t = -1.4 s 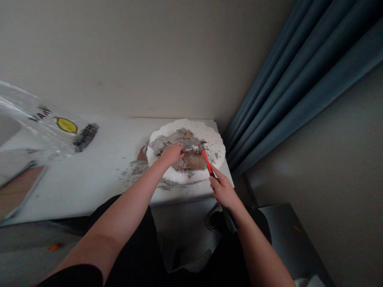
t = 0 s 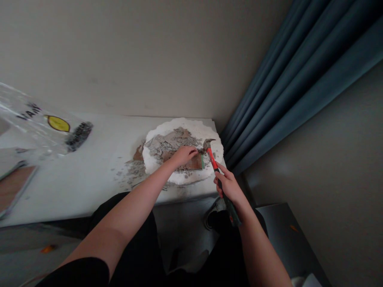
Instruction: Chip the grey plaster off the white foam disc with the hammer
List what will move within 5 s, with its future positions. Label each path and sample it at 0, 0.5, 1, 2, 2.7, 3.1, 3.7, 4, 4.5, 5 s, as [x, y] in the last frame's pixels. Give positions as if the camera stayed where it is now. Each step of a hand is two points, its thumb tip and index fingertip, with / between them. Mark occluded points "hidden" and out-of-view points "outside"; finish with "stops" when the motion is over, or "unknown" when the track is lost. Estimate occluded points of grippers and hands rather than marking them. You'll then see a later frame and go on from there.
left hand: [198, 153]/[197, 157] [197, 155]/[200, 156] [198, 155]/[198, 148] [197, 156]/[195, 145] [181, 157]/[175, 157] [181, 157]/[177, 158] [196, 151]/[197, 149] [199, 150]/[200, 150] [199, 153]/[200, 154] [199, 154]/[200, 154]
right hand: [214, 172]/[214, 161] [213, 173]/[213, 162] [213, 173]/[213, 160] [208, 177]/[207, 164] [208, 177]/[207, 165] [212, 174]/[212, 162] stops

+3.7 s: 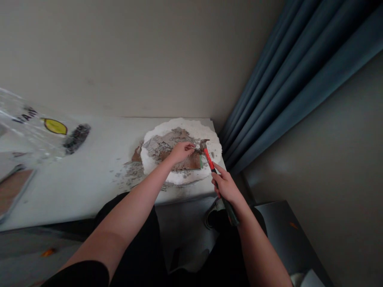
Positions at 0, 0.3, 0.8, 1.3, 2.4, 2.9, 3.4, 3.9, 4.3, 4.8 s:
left hand: [194, 150]/[196, 149] [197, 150]/[198, 149] [197, 153]/[198, 154] [197, 154]/[198, 153] [198, 156]/[195, 147] [183, 149]/[187, 146] [176, 154]/[177, 154] [182, 151]/[183, 151] [198, 153]/[198, 156] [196, 155]/[198, 155]

